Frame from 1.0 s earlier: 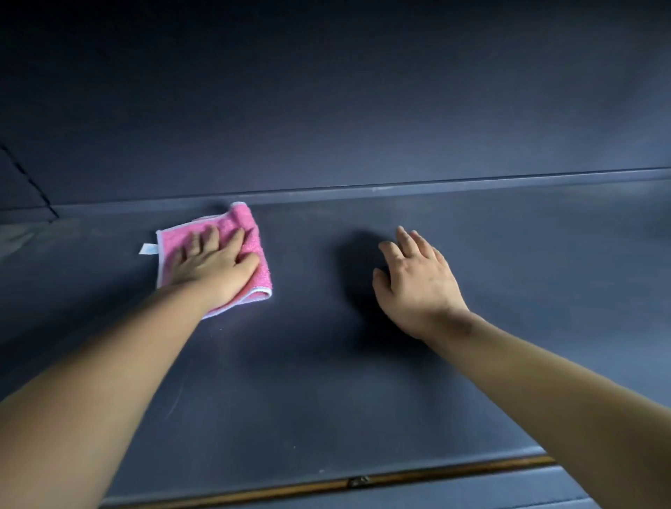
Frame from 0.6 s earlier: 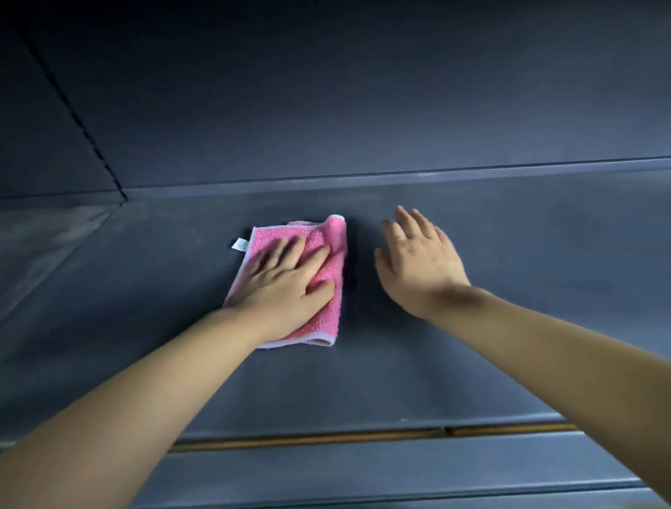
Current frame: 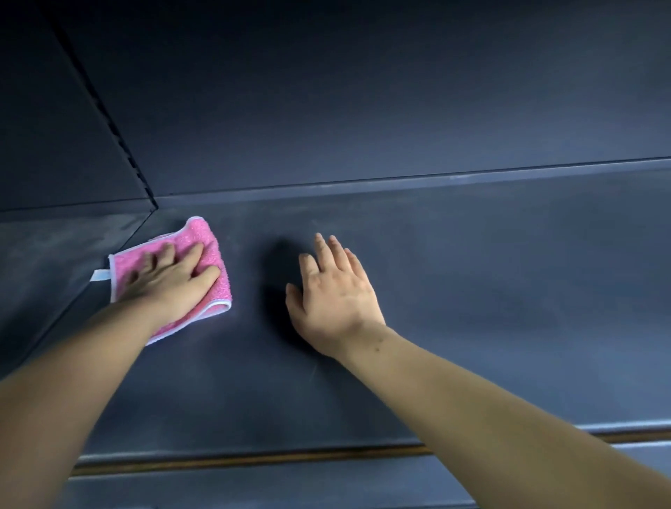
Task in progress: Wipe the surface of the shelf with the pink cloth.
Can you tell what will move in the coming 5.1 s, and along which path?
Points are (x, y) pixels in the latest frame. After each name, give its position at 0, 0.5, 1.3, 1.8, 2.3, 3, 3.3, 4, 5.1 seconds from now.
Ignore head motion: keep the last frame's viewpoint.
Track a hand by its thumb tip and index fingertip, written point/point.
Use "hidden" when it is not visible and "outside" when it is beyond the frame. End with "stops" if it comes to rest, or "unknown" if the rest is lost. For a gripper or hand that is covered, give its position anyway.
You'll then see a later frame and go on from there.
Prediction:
pink cloth: (171, 278) (147, 305) (32, 420) (103, 442) (268, 435) (603, 406) outside outside outside
left hand: (211, 264)/(197, 236) (191, 293)/(188, 252) (88, 412)/(96, 327) (177, 430)/(164, 380) (350, 443)/(305, 382) outside/(610, 365) outside outside outside
right hand: (291, 280)/(306, 253) (288, 285)/(301, 253) (291, 284)/(299, 258) (288, 315)/(274, 284) (369, 298)/(349, 273) (635, 295)/(587, 263) outside outside outside

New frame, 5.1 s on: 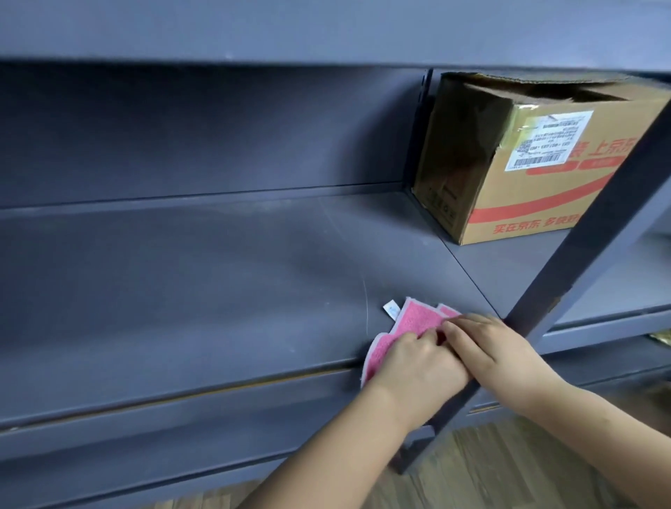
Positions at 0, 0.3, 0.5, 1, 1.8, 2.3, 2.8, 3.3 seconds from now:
pink cloth: (414, 338) (342, 371) (301, 362) hidden outside outside outside outside
left hand: (408, 436)/(429, 405) (345, 436)/(358, 400) (309, 430)/(312, 386) unknown
right hand: (446, 324)/(435, 340) (387, 311)/(408, 355) (346, 286)/(380, 339) unknown

